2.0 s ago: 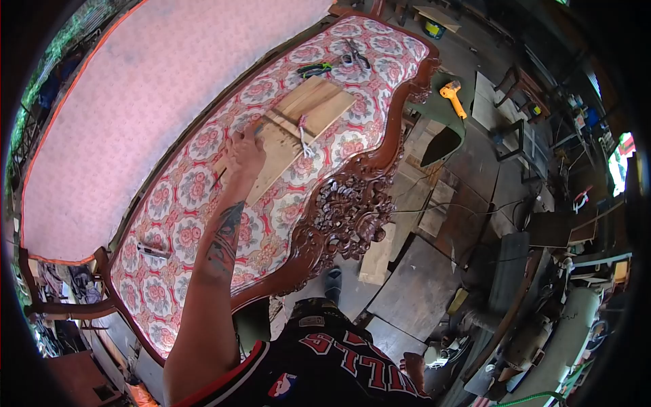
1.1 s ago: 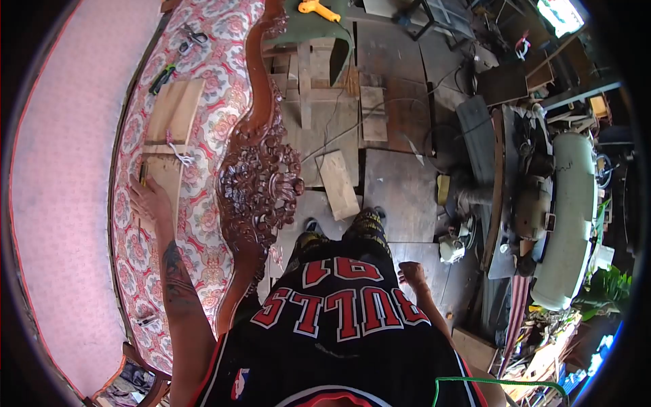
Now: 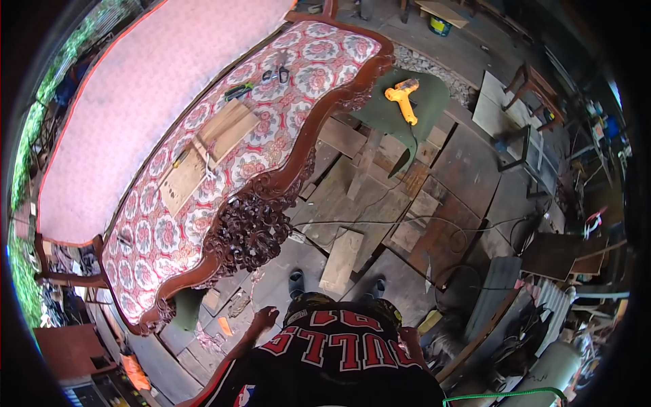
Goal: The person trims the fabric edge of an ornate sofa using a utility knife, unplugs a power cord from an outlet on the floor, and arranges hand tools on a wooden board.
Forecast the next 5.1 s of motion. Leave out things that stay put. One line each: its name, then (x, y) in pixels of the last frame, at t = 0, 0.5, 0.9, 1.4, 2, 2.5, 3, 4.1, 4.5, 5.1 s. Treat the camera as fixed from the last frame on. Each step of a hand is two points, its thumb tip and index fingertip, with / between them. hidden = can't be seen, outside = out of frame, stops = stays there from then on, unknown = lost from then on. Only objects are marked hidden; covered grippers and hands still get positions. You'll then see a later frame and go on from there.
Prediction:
left hand: (278, 312)/(276, 307) (273, 317)/(270, 314) (260, 302)/(260, 301) (313, 312)/(311, 309) (349, 290)/(346, 287) (347, 256)/(344, 260) (348, 255)/(346, 255) (375, 141)/(375, 152) (337, 122)/(330, 114) (227, 216)/(233, 220)
right hand: (400, 327)/(398, 329) (384, 311)/(382, 312) (373, 330)/(373, 331) (440, 312)/(437, 316) (438, 293)/(435, 293) (440, 263)/(436, 266) (454, 243)/(451, 247) (449, 227)/(445, 233) (454, 209)/(453, 213) (437, 187)/(441, 189)

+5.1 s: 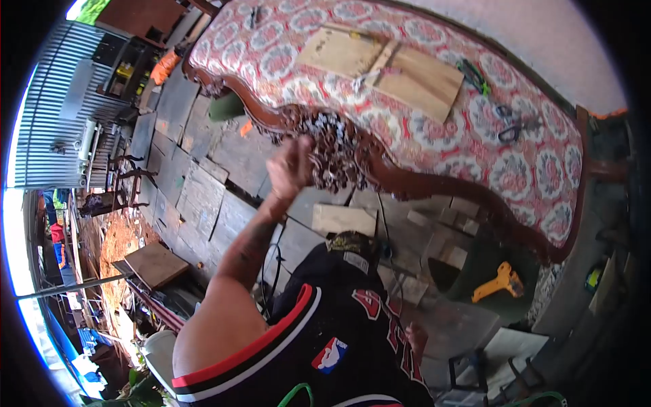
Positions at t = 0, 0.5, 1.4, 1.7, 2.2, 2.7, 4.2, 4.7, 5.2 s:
utility knife with patterned grip: (253, 17) (253, 17) (260, 14) (261, 8) (321, 297) (416, 359) (569, 291) (576, 287) (575, 294)
left hand: (305, 143)/(306, 148) (205, 167)/(212, 170) (269, 15)/(266, 19) (268, 11)/(270, 14) (314, 277)/(328, 278) (420, 346)/(431, 351) (525, 249)/(522, 240) (524, 237)/(520, 219) (508, 219)/(499, 208)
right hand: (411, 322)/(410, 325) (405, 307)/(403, 307) (305, 281)/(300, 288) (311, 285)/(312, 284) (345, 342)/(347, 330) (411, 360)/(410, 353) (572, 302)/(565, 293) (578, 297)/(573, 288) (577, 304)/(572, 295)

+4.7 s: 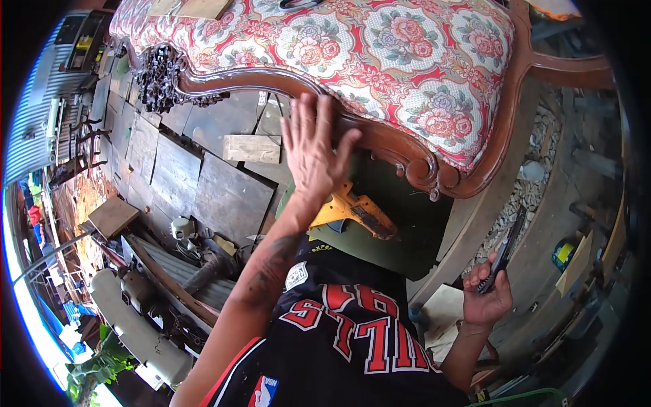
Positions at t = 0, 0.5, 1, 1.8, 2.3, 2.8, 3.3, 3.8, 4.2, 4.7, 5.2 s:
utility knife with patterned grip: (503, 252) (502, 266) (505, 263) (468, 183) (457, 175) (450, 168) (448, 166) (444, 166) (447, 171) (473, 177) (478, 189)
left hand: (354, 134)/(326, 100) (314, 105)/(305, 93) (414, 153)/(408, 147) (406, 146)/(404, 142) stops
right hand: (504, 274)/(494, 252) (503, 286)/(494, 265) (504, 281)/(497, 261) (471, 198)/(478, 180) (460, 190)/(467, 170) (456, 182)/(460, 163) (456, 182)/(460, 162) (457, 184)/(456, 160) (459, 189)/(460, 166) (473, 194)/(479, 176) (476, 206)/(483, 191)

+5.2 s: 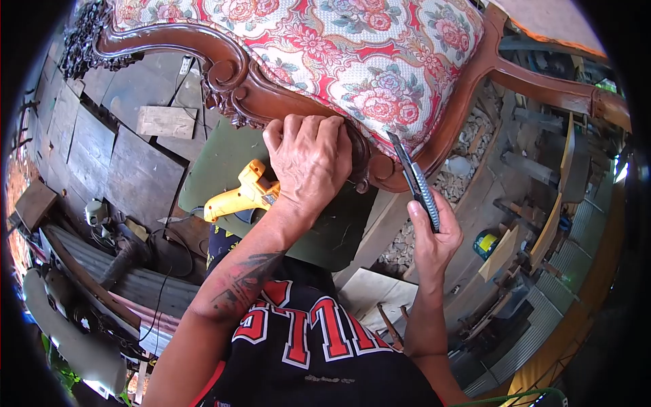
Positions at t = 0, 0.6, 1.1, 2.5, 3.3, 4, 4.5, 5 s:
utility knife with patterned grip: (418, 185) (404, 176) (386, 159) (382, 153) (381, 168) (373, 160) (372, 166) (367, 167)
right hand: (415, 203)/(423, 187) (405, 191)/(415, 171) (391, 177)/(400, 156) (395, 176)/(401, 150) (390, 200)/(403, 173) (384, 194)/(396, 167) (376, 197)/(392, 168) (369, 198)/(387, 171)

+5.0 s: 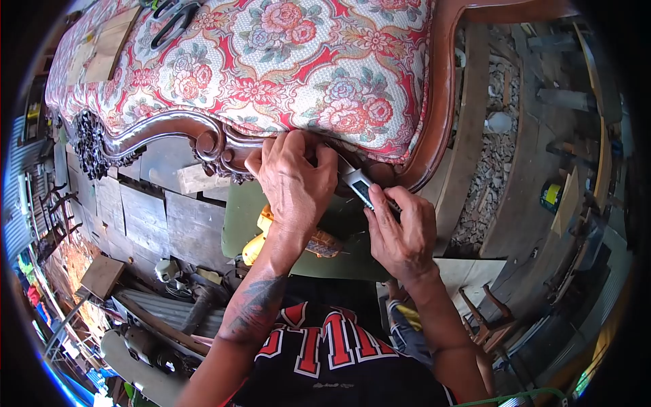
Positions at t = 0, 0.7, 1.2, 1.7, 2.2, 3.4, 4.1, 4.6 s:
utility knife with patterned grip: (359, 184) (358, 183) (359, 181) (368, 197) (416, 223) (436, 223) (399, 216) (442, 227)
left hand: (319, 146)/(312, 149) (318, 146)/(313, 147) (321, 148)/(313, 150) (318, 186)/(313, 188) (350, 194)/(339, 167) (331, 168)/(335, 158) (337, 158)/(332, 153) (354, 223)/(350, 208)
right hand: (376, 212)/(377, 184) (373, 209)/(374, 179) (375, 208)/(375, 178) (385, 227)/(386, 199) (416, 254)/(433, 232) (434, 250)/(452, 226) (405, 247)/(424, 224) (432, 251)/(455, 229)

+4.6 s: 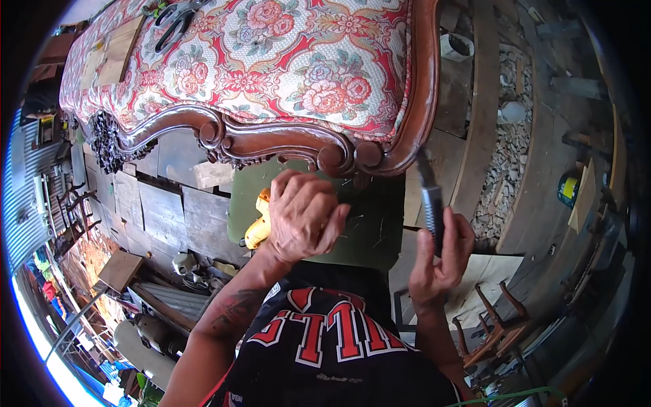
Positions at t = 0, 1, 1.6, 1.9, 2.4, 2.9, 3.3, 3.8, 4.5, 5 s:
utility knife with patterned grip: (432, 206) (506, 236) (492, 237) (490, 239) (477, 240) (487, 238) (401, 240) (331, 273) (341, 247) (298, 191)
left hand: (340, 201)/(335, 185) (396, 180)/(406, 165) (384, 268)/(399, 257) (351, 208)/(351, 189) (335, 188)/(348, 178) (396, 295)/(402, 278) (385, 277)/(398, 236) (324, 290)/(350, 259) (303, 314)/(315, 276) (263, 314)/(275, 298)
right hand: (423, 231)/(446, 207) (515, 259)/(504, 240) (502, 255)/(491, 235) (500, 255)/(488, 241) (491, 253)/(478, 243) (493, 252)/(484, 244) (422, 260)/(389, 257) (341, 279)/(327, 286) (350, 273)/(341, 257) (322, 209)/(313, 189)

